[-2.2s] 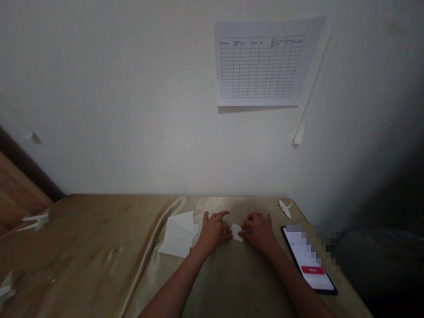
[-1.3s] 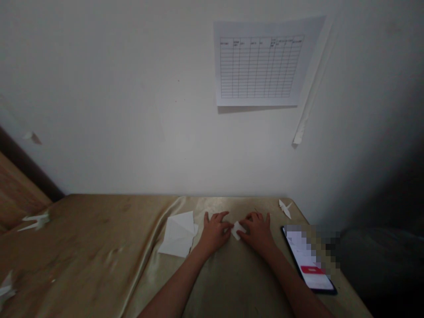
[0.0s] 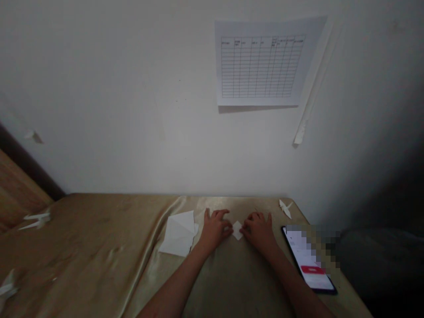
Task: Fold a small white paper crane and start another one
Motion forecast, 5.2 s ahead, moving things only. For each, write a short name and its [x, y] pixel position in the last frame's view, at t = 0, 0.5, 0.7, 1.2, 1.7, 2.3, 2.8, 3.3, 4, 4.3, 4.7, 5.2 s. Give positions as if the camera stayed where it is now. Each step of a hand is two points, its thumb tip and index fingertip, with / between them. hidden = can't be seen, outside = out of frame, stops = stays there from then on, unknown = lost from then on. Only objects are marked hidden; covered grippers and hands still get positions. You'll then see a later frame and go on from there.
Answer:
left hand: [232, 232]/[233, 229] [232, 235]/[229, 234] [234, 237]/[231, 232] [237, 239]/[234, 230] [237, 237]/[233, 229] [234, 236]/[232, 230] [232, 235]/[232, 229] [234, 239]/[233, 232] stops
right hand: [242, 229]/[244, 229] [242, 229]/[247, 231] [242, 229]/[247, 231] [243, 227]/[246, 229] [246, 224]/[246, 226] [246, 225]/[243, 226] [244, 225]/[241, 225] [243, 224]/[241, 223] [240, 224]/[239, 222] [240, 223]/[239, 222] [240, 223]/[239, 220] [240, 224]/[238, 219]

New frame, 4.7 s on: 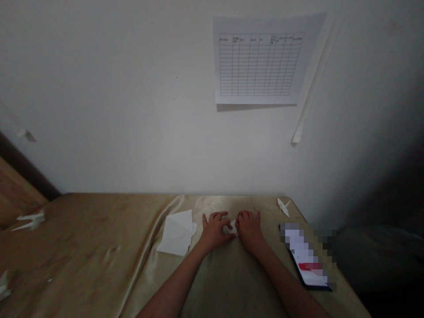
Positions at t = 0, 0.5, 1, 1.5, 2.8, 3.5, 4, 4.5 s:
right hand: [238, 222]/[237, 219] [238, 223]/[236, 217] [239, 222]/[239, 222] [239, 223]/[239, 221] [241, 223]/[240, 225] [241, 223]/[240, 223] [238, 228]/[240, 225] [235, 235]/[239, 226]

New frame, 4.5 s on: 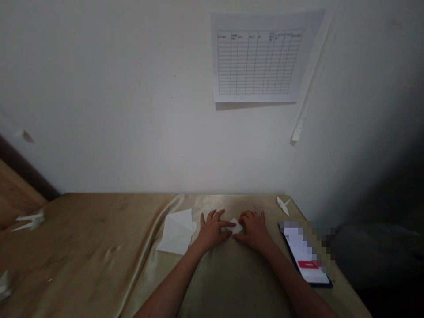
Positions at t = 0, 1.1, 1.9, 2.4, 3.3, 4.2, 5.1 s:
left hand: [231, 235]/[234, 226] [231, 235]/[235, 226] [231, 235]/[234, 225] [231, 235]/[234, 225] [231, 235]/[235, 225] [232, 235]/[231, 226] [230, 227]/[228, 228]
right hand: [235, 233]/[239, 224] [241, 220]/[240, 221] [239, 223]/[239, 220] [237, 231]/[239, 220] [241, 222]/[240, 220] [236, 230]/[234, 223] [234, 230]/[233, 228]

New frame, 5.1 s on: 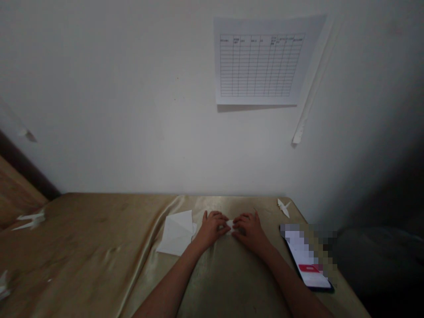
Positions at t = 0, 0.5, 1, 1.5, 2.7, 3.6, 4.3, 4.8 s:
left hand: [230, 229]/[229, 230] [228, 228]/[228, 227] [228, 229]/[230, 224] [229, 228]/[230, 223] [230, 230]/[230, 225] [225, 229]/[229, 223] [224, 231]/[230, 224] [226, 227]/[231, 217]
right hand: [235, 232]/[233, 230] [235, 228]/[233, 229] [235, 227]/[231, 227] [234, 226]/[232, 227] [235, 226]/[233, 227] [238, 230]/[232, 227] [242, 230]/[234, 229] [242, 230]/[233, 219]

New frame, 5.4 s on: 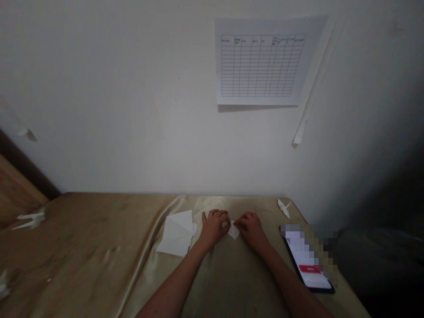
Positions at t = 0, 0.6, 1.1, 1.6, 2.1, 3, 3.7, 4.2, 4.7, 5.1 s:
left hand: [229, 228]/[230, 225] [232, 234]/[231, 228] [233, 241]/[232, 228] [229, 235]/[230, 227] [229, 226]/[231, 224] [232, 237]/[230, 224] [230, 240]/[230, 227] [230, 234]/[229, 231] [231, 236]/[232, 227] [231, 229]/[229, 228]
right hand: [238, 225]/[234, 224] [239, 230]/[235, 223] [238, 235]/[235, 224] [239, 240]/[236, 225] [239, 225]/[237, 225] [239, 232]/[237, 224] [238, 240]/[237, 225] [239, 238]/[236, 227] [239, 233]/[237, 226] [236, 234]/[237, 227]

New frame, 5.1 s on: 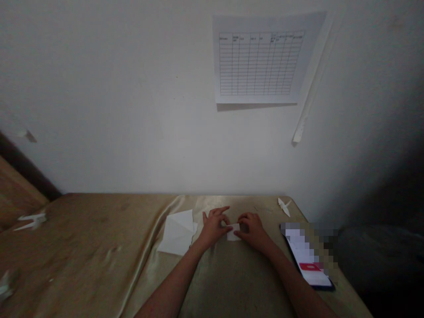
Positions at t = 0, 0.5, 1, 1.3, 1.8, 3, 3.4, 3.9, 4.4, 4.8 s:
small folded white paper: [233, 232] [242, 214] [237, 219] [237, 219] [236, 224] stops
left hand: [231, 228]/[229, 227] [228, 222]/[228, 214] [230, 224]/[232, 219] [231, 225]/[233, 222] [232, 228]/[230, 220] [233, 225]/[232, 224] [234, 230]/[233, 223] [236, 240]/[233, 223] [233, 233]/[233, 223] [232, 235]/[233, 223]
right hand: [236, 233]/[237, 225] [247, 220]/[246, 220] [239, 224]/[239, 225] [238, 224]/[237, 225] [241, 223]/[238, 223] [240, 223]/[239, 222] [240, 227]/[239, 223] [240, 235]/[239, 224] [252, 228]/[239, 224] [245, 224]/[239, 226]

